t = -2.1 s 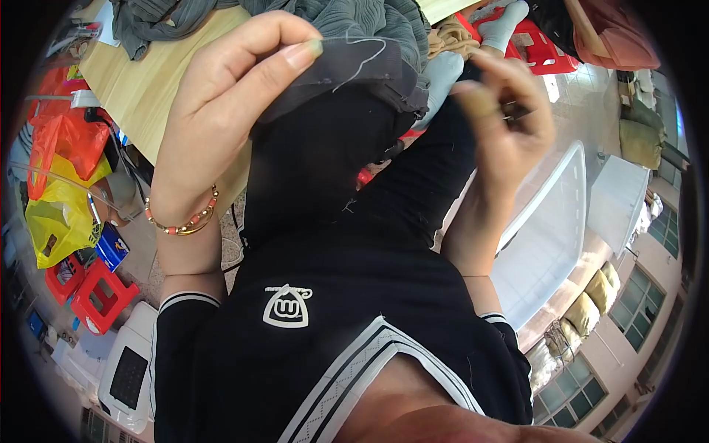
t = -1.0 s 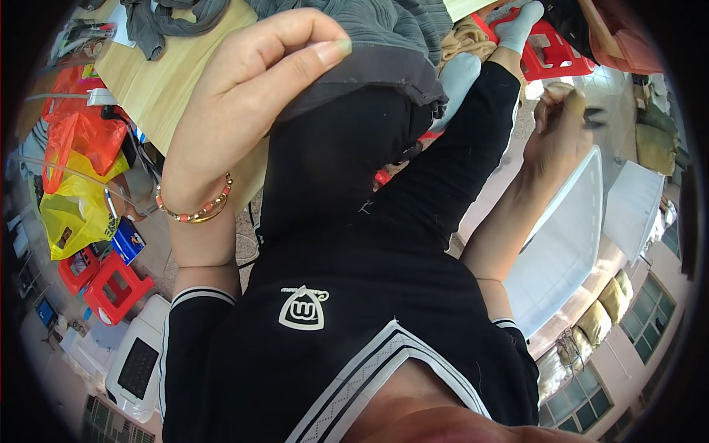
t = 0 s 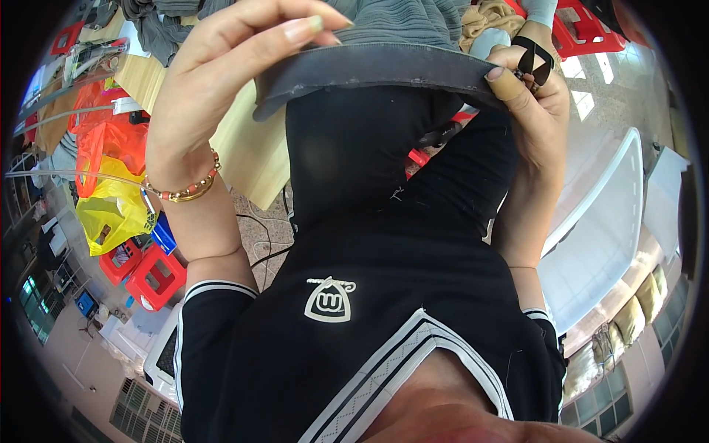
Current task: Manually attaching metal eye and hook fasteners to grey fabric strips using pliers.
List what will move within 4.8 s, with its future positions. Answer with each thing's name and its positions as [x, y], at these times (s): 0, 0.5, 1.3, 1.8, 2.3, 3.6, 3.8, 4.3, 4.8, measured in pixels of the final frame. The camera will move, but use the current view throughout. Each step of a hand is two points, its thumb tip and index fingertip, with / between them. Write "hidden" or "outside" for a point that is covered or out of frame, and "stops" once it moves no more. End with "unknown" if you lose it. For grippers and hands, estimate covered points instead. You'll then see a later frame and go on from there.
grey ribbed garment with straps and fasteners: [382, 47] [377, 47] [413, 10] [532, 117] hidden hidden hidden hidden hidden
grey ribbed garment with straps and fasteners: hidden hidden hidden hidden hidden hidden hidden outside [357, 32]
small black thread snips: [533, 64] [543, 72] hidden hidden hidden [543, 121] [542, 123] [534, 112] [517, 70]
left hand: [295, 26]/[329, 26] [259, 61]/[281, 32] outside [534, 108]/[541, 103] unknown
right hand: [492, 77]/[484, 64] [510, 77]/[501, 64] [513, 62]/[506, 63] [588, 114]/[577, 109] [571, 125]/[562, 112] [531, 113]/[523, 106] [527, 112]/[519, 105] [522, 105]/[512, 96] [516, 70]/[472, 48]

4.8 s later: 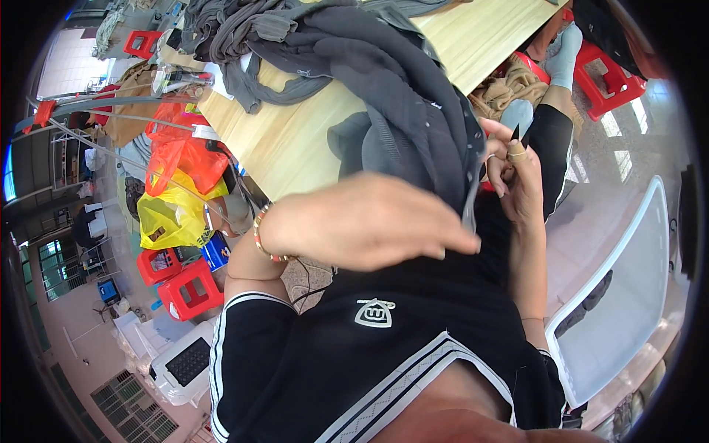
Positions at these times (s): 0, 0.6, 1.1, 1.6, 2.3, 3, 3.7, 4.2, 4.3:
grey ribbed garment with straps and fasteners: [399, 111] [378, 70] [363, 49] [454, 113] [411, 79] [412, 82] [418, 89] [465, 73] [456, 51]
small black thread snips: [518, 140] [507, 168] [534, 164] [568, 137] [446, 75] [416, 25] hidden hidden hidden
loose white thread: hidden hidden hidden hidden hidden hidden hidden [415, 80] [384, 47]
left hand: [424, 232]/[462, 240] [278, 50]/[249, 60] outside [482, 80]/[483, 80] [357, 56]/[361, 44] [364, 35]/[365, 29] [364, 79]/[369, 63] [364, 113]/[369, 103] [315, 67]/[328, 65]
right hand: [515, 140]/[484, 125] [498, 168]/[481, 147] [527, 161]/[505, 136] [543, 127]/[521, 80] [430, 82]/[428, 88] [393, 32]/[404, 17] outside unknown

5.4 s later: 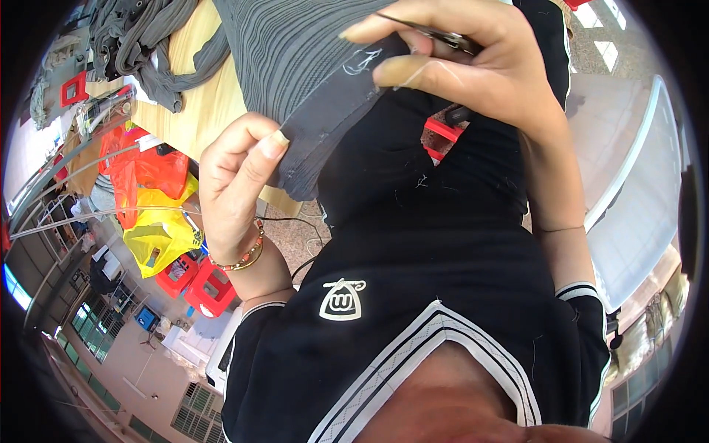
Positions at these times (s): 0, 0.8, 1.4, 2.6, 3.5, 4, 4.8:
grey ribbed garment with straps and fasteners: [305, 61] [311, 60] [304, 62] [372, 71] [336, 104] [315, 118] [307, 121]
small black thread snips: [438, 35] [544, 5] [442, 57] hidden [489, 84] [350, 159] [315, 166]
loose white thread: [360, 61] [360, 61] [353, 68] hidden [483, 169] [356, 217] [328, 213]
left hand: [272, 134]/[281, 146] [278, 143]/[284, 152] [277, 134]/[285, 145] [282, 155]/[279, 143] [326, 160]/[304, 146] [306, 160]/[296, 157] [299, 163]/[282, 162]
right hand: [381, 72]/[355, 28] outside [408, 67]/[375, 48] [570, 79]/[571, 63] [461, 122]/[454, 29] [371, 172]/[330, 140] [348, 174]/[301, 159]

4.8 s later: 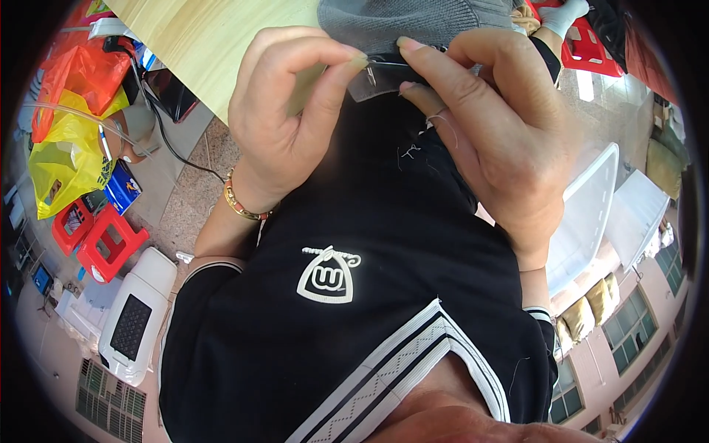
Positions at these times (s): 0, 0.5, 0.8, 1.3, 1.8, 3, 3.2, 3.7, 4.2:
grey ribbed garment with straps and fasteners: [404, 24] [406, 21] [428, 31] [428, 31] [439, 24] [470, 11] [470, 11] [473, 7] [463, 6]
small black thread snips: [404, 69] [398, 65] [553, 79] [547, 83] [476, 68] [557, 80] [543, 80] [516, 75] [502, 66]
loose white thread: [441, 120] [429, 115] [548, 143] [548, 161] [504, 116] [565, 145] [554, 146] [531, 109] [521, 102]
left hand: [351, 64]/[344, 49] [347, 61]/[341, 49] [367, 72]/[344, 44] [403, 67]/[398, 38] [400, 64]/[397, 49] [440, 72]/[458, 38] [437, 65]/[455, 38] [430, 47]/[448, 37] [424, 58]/[446, 35]
right hand: [425, 98]/[414, 49] [423, 89]/[412, 49] [533, 92]/[559, 51] [525, 104]/[555, 69] [473, 92]/[490, 41] [530, 90]/[562, 58] [521, 90]/[550, 59] [501, 66]/[533, 30] [490, 84]/[514, 38]

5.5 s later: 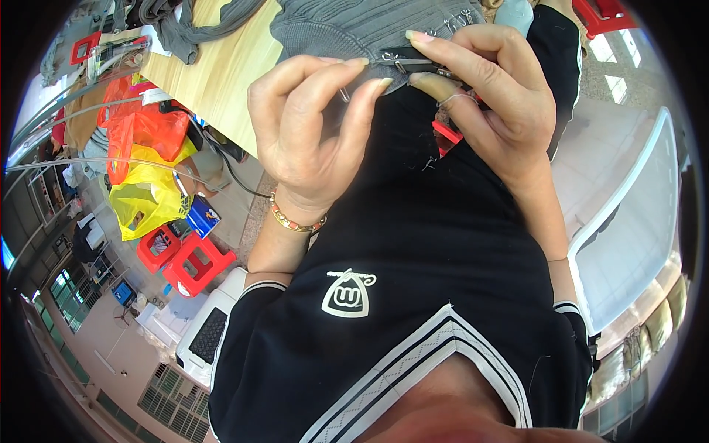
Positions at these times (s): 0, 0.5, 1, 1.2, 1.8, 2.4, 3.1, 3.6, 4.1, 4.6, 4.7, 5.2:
grey ribbed garment with straps and fasteners: [366, 28] [366, 26] [365, 24] [367, 23] [364, 36] [377, 28] [379, 23] outside stops
small black thread snips: [419, 62] [415, 62] [411, 61] [406, 66] [476, 43] [406, 53] [381, 56] [412, 47] [498, 68] [511, 66] [513, 68] [520, 64]
loose white thread: [452, 97] [448, 99] [445, 100] [438, 103] [515, 93] [489, 96] [480, 91] [474, 107] [469, 121] [491, 230] stops
left hand: [372, 80]/[355, 61] [365, 78]/[355, 67] [374, 82]/[362, 74] [376, 87]/[362, 79] [297, 100]/[279, 94] [334, 63]/[327, 47] [321, 66]/[313, 58] [335, 231]/[326, 220] outside outside outside unknown

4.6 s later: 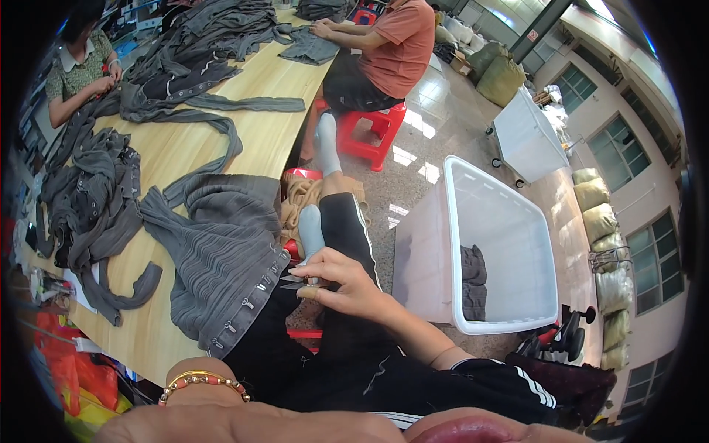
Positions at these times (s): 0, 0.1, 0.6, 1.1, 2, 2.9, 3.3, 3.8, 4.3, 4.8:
grey ribbed garment with straps and fasteners: [222, 260] [222, 260] [222, 260] [222, 260] [228, 280] [220, 275] [222, 276] [224, 298] [221, 294] [217, 289]
small black thread snips: [301, 281] [303, 282] [304, 278] [294, 283] [266, 292] [256, 289] [253, 291] [272, 276] [272, 285] [245, 290]
left hand: [298, 417]/[303, 396] [302, 410]/[309, 388] [302, 405]/[316, 369] [172, 332]/[163, 308] [230, 305]/[232, 296] [225, 300]/[227, 291] [228, 304]/[227, 294] [212, 360]/[209, 349] [224, 336]/[206, 317] [214, 318]/[210, 312]
right hand: [305, 295]/[295, 271] [306, 294]/[297, 271] [310, 290]/[300, 268] [298, 296]/[287, 274] [273, 297]/[253, 282] [267, 295]/[250, 275] [271, 297]/[256, 281] [274, 287]/[259, 266] [280, 298]/[262, 276] [258, 300]/[237, 280]

